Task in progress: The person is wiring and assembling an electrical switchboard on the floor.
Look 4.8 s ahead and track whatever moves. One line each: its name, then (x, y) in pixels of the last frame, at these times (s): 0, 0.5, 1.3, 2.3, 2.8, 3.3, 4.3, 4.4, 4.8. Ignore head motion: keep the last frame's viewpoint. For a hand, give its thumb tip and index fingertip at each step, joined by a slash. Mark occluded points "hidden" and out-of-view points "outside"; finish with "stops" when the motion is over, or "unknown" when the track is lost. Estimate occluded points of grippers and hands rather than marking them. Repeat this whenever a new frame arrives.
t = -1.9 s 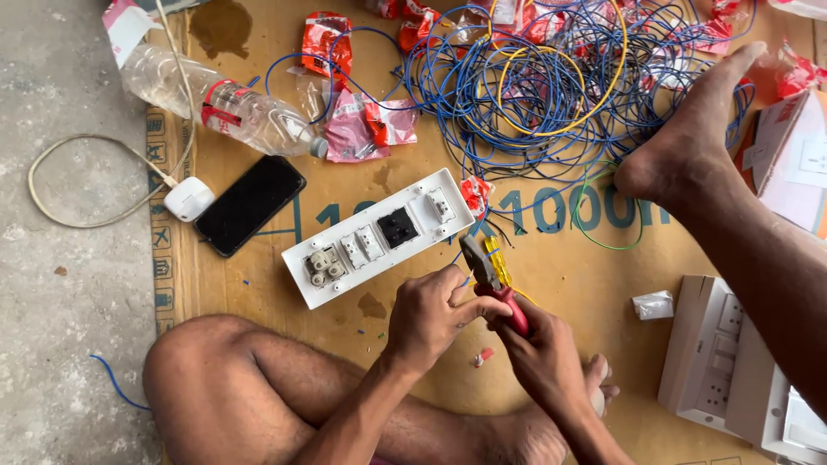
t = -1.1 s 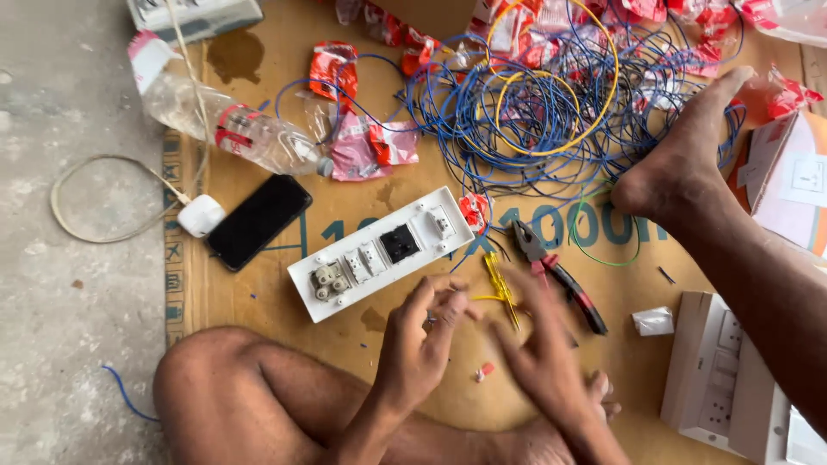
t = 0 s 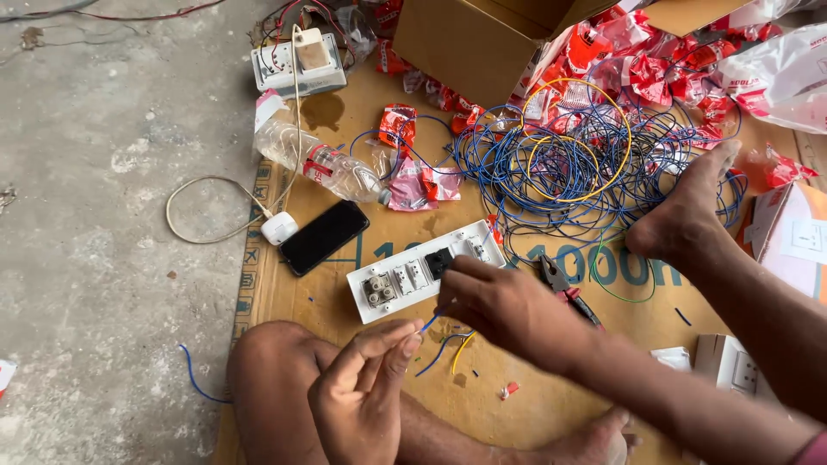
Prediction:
yellow tester screwdriver: (527, 321) (527, 321) (527, 321) (527, 321) (527, 321) (527, 321) (490, 278) (462, 261) (418, 253)
blue wire piece: (430, 322) (420, 286) (380, 305) (383, 307) (384, 303) (406, 296) (541, 302) stops
left hand: (410, 344)/(410, 330) (383, 303)/(389, 303) (336, 317)/(324, 326) (338, 322)/(335, 337) (332, 312)/(325, 335) (349, 302)/(348, 313) (406, 248)/(398, 249) stops
right hand: (441, 321)/(449, 306) (447, 290)/(459, 269) (413, 305)/(404, 290) (407, 303)/(417, 286) (409, 298)/(422, 280) (436, 290)/(433, 276) (485, 289)/(486, 263) (460, 274)/(460, 240) (419, 260)/(420, 233)

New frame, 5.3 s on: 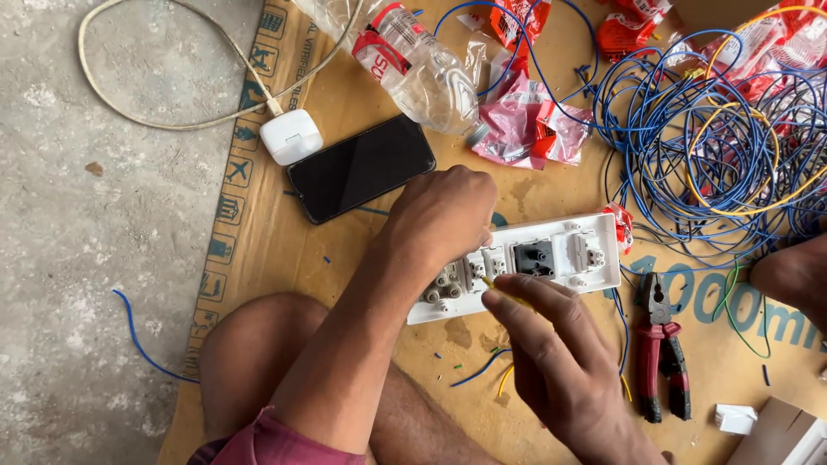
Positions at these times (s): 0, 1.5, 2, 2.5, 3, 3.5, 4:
yellow tester screwdriver: (509, 294) (510, 278) hidden hidden hidden hidden (549, 288)
white switchboard panel with sockets: (509, 266) (510, 264) (510, 277) (551, 273) (554, 260) (542, 273) (525, 269)
left hand: (484, 232)/(471, 216) (489, 236)/(479, 225) (464, 234)/(451, 232) (470, 237)/(457, 231) (445, 242)/(443, 234) (494, 241)/(486, 233) (489, 243)/(477, 234)
right hand: (511, 312)/(502, 289) (521, 302)/(516, 261) (523, 316)/(508, 258) (519, 336)/(506, 303) (545, 358)/(523, 330) (543, 323)/(527, 275) (563, 308)/(556, 274)

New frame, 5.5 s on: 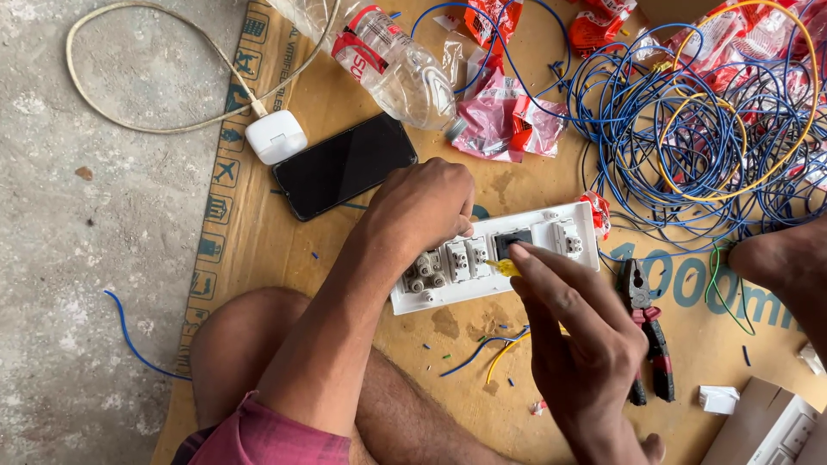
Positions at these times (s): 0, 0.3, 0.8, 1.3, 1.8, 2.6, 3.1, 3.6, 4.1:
yellow tester screwdriver: (505, 267) (509, 271) (501, 265) (511, 267) (510, 268) (515, 265) (508, 266) (513, 266) (590, 304)
right hand: (515, 284)/(518, 252) (528, 288)/(537, 258) (521, 295)/(524, 233) (537, 284)/(542, 245) (522, 294)/(530, 251) (530, 288)/(528, 243) (534, 284)/(541, 253) (515, 291)/(521, 244) (591, 296)/(597, 252)

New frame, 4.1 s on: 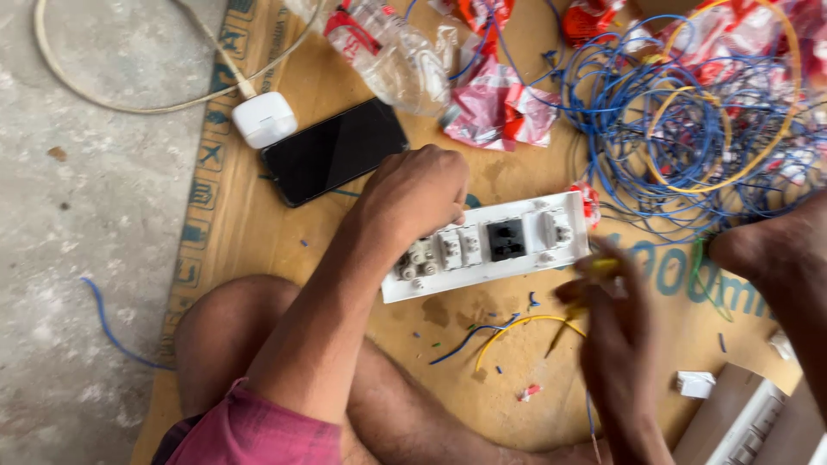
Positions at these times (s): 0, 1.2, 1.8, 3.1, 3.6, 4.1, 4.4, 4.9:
yellow tester screwdriver: (584, 294) (489, 319) stops
blue wire piece: hidden (615, 277) (531, 252) (511, 247) (512, 244) (611, 272) (615, 274) (608, 289)
white switchboard panel with sockets: (483, 247) (498, 247) (523, 239) (496, 242) (498, 240) (502, 245) stops
left hand: (455, 215)/(445, 207) (509, 212)/(496, 205) (517, 246)/(496, 251) (492, 214)/(466, 212) (485, 212)/(464, 212) (487, 216)/(468, 215) stops
right hand: (585, 287)/(592, 243) (526, 287)/(522, 269) (535, 259)/(532, 245) (531, 257)/(527, 241) (524, 250)/(516, 240) stops

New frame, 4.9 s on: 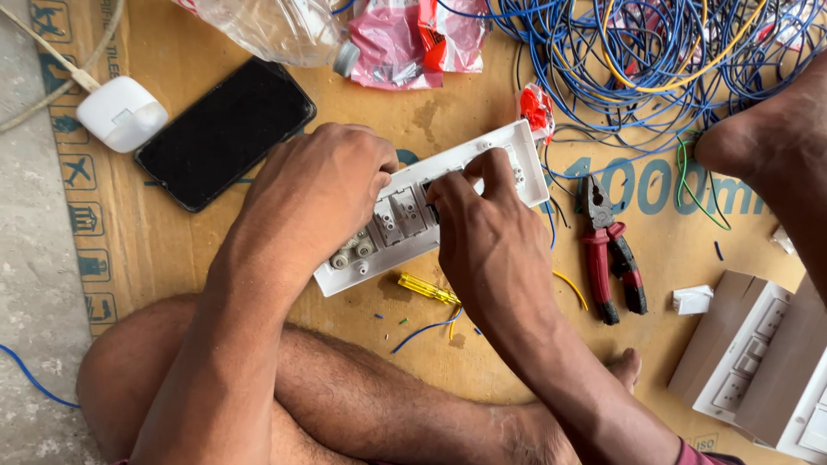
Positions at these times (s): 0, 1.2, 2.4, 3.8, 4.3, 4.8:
yellow tester screwdriver: (432, 289) (432, 289) (432, 289) (392, 270) (485, 233) (406, 223)
blue wire piece: (552, 232) (564, 238) (561, 234) (439, 263) (423, 254) (396, 244)
white switchboard panel with sockets: (425, 207) (424, 205) (425, 200) (416, 180) (411, 178) (394, 193)
left hand: (389, 172)/(384, 176) (390, 171)/(381, 178) (391, 171)/(381, 172) (398, 215)/(391, 198) (395, 185)/(387, 188) (341, 171)/(360, 172)
right hand: (443, 203)/(437, 193) (445, 208)/(436, 201) (432, 210)/(428, 196) (403, 295)/(395, 262) (487, 241)/(529, 218) (410, 236)/(429, 217)

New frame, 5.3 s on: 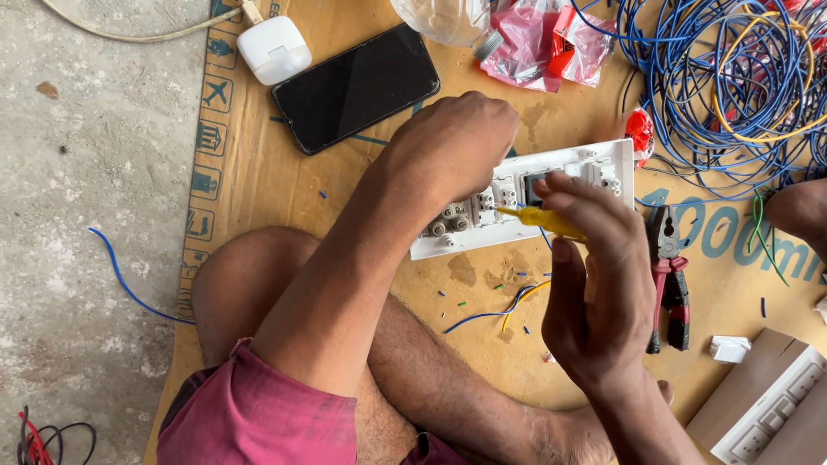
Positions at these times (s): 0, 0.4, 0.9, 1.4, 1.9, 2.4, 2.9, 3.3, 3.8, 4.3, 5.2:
yellow tester screwdriver: (545, 221) (529, 223) (536, 228) (543, 224) (521, 235) (528, 227) (528, 222) (532, 232) (524, 227) (521, 227) (528, 219)
blue wire piece: (545, 239) (545, 239) (545, 239) (577, 269) (564, 265) (576, 265) (567, 265) (565, 264) (562, 262) (553, 257) hidden
left hand: (474, 151)/(482, 153) (475, 151)/(482, 153) (489, 163)/(497, 164) (512, 198)/(522, 196) (536, 201)/(525, 175) (519, 177)/(519, 175) (530, 182)/(524, 177) (515, 186)/(515, 187) (512, 189)/(515, 190) (511, 189)/(519, 188) (504, 185)/(507, 191)
right hand: (561, 232)/(568, 201) (540, 238)/(549, 210) (527, 233)/(550, 193) (537, 231)/(561, 186) (526, 239)/(536, 201) (531, 231)/(551, 197) (526, 229)/(551, 185) (529, 236)/(559, 187) (516, 228)/(540, 182) (509, 231)/(537, 184) (518, 222)/(545, 200)

